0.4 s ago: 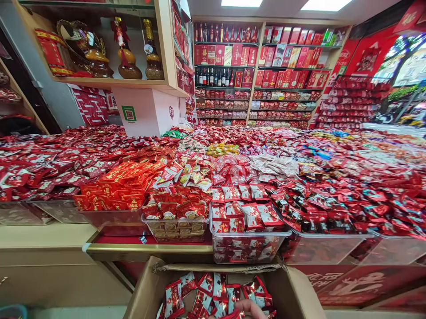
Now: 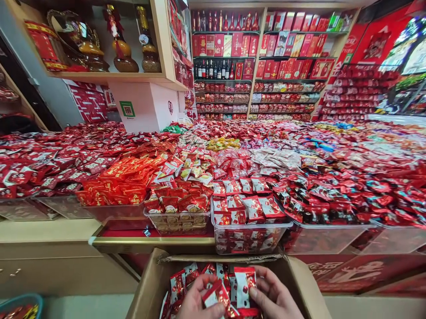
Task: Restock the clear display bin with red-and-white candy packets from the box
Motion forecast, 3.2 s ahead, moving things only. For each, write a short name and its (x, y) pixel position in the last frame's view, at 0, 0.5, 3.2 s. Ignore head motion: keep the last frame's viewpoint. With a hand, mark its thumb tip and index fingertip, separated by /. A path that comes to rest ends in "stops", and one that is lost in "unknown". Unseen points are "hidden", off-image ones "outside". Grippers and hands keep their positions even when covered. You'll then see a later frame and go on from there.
red-and-white candy packet: (246, 291) (253, 272) (234, 236)
right hand: (253, 289)/(249, 274) (263, 269)/(260, 251) (240, 220)/(235, 218)

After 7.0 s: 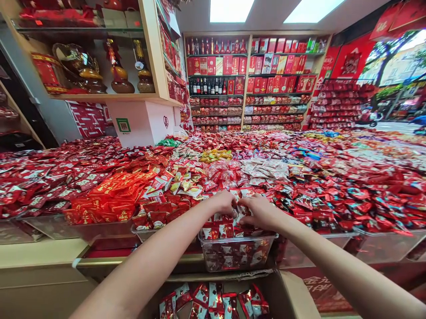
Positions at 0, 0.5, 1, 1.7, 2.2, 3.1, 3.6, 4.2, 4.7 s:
red-and-white candy packet: (242, 214) (241, 218) (259, 222) (257, 219) (256, 218) (258, 223) stops
red-and-white candy packet: (235, 211) (232, 218) (241, 223) stops
left hand: (236, 219)/(236, 210) (230, 208)/(235, 213) (239, 213)/(234, 214) (241, 217)/(235, 217) (241, 215)/(241, 215) (245, 216)/(245, 217) (244, 217)/(245, 213) (242, 214)/(245, 215) (243, 215)/(248, 211)
right hand: (242, 221)/(239, 206) (245, 215)/(237, 204) (259, 214)/(254, 212) (260, 213)/(257, 212) (261, 220)/(257, 217) (265, 222)/(262, 219) (261, 218)/(258, 216) (256, 215)/(257, 219) (256, 213)/(257, 215)

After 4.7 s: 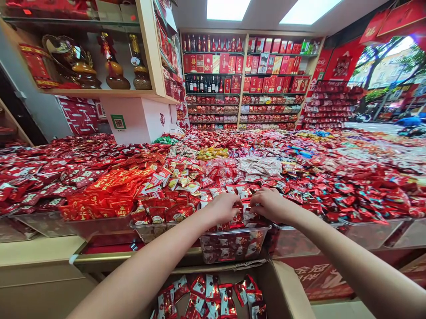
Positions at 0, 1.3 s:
left hand: (238, 209)/(243, 206) (205, 305)/(212, 283)
right hand: (251, 207)/(252, 209) (227, 293)/(229, 307)

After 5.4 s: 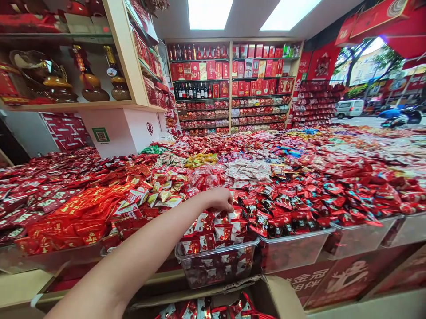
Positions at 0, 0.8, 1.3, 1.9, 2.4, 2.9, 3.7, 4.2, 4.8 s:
red-and-white candy packet: hidden hidden hidden (255, 216) (232, 206) (227, 199) (228, 199) (228, 198) (212, 201)
left hand: (231, 211)/(227, 213) (231, 203)/(233, 193) (231, 205)/(231, 192) (230, 200)/(229, 194) (226, 200)/(230, 195) (211, 206)/(208, 199) (209, 198)/(212, 194) (208, 202)/(207, 197) (209, 213)/(206, 199)

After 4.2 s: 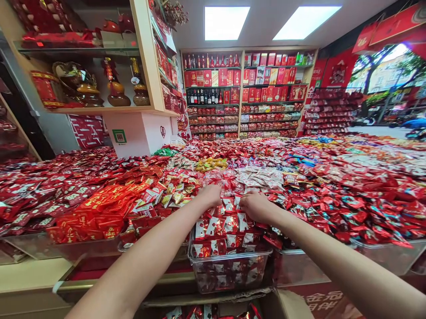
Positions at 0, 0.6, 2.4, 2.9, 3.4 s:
red-and-white candy packet: (240, 203) (224, 205) hidden hidden hidden
left hand: (220, 205)/(218, 201) (220, 216)/(218, 203) unknown
right hand: (243, 206)/(241, 210) (232, 207)/(232, 206) (197, 191)/(197, 189) (170, 189)/(162, 185) unknown

